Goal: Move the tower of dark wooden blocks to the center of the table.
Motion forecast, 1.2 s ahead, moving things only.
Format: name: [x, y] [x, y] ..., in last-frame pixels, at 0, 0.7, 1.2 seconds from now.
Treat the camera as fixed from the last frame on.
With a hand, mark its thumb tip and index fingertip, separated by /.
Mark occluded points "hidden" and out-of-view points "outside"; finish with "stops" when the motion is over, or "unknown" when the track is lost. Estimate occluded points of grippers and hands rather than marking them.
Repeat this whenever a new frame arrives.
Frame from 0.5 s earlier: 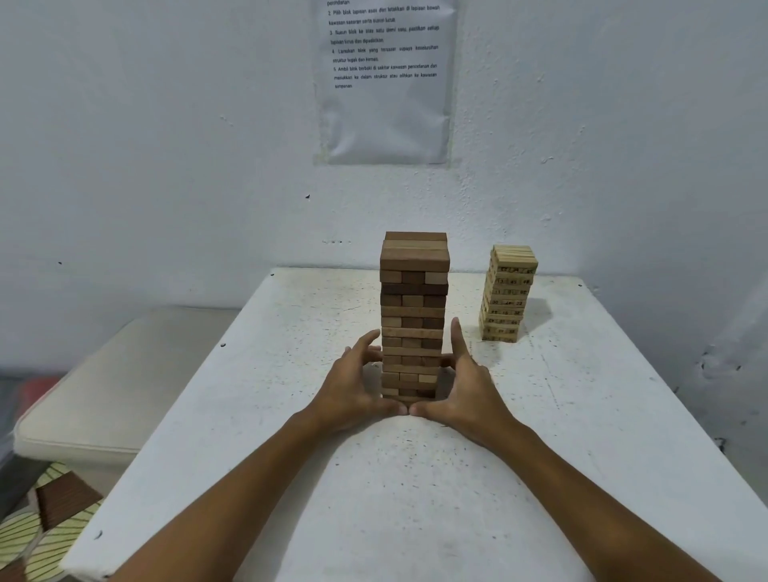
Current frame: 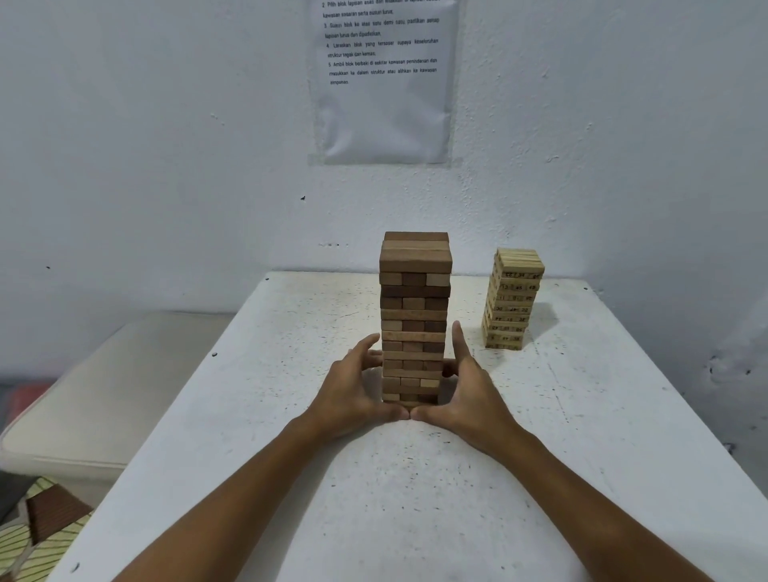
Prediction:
dark wooden block tower: [414, 320] [411, 291] [411, 276]
left hand: [414, 412]/[385, 339] [410, 371]/[388, 312] [408, 354]/[392, 303]
right hand: [402, 412]/[459, 315] [399, 372]/[423, 320] [404, 356]/[415, 315]

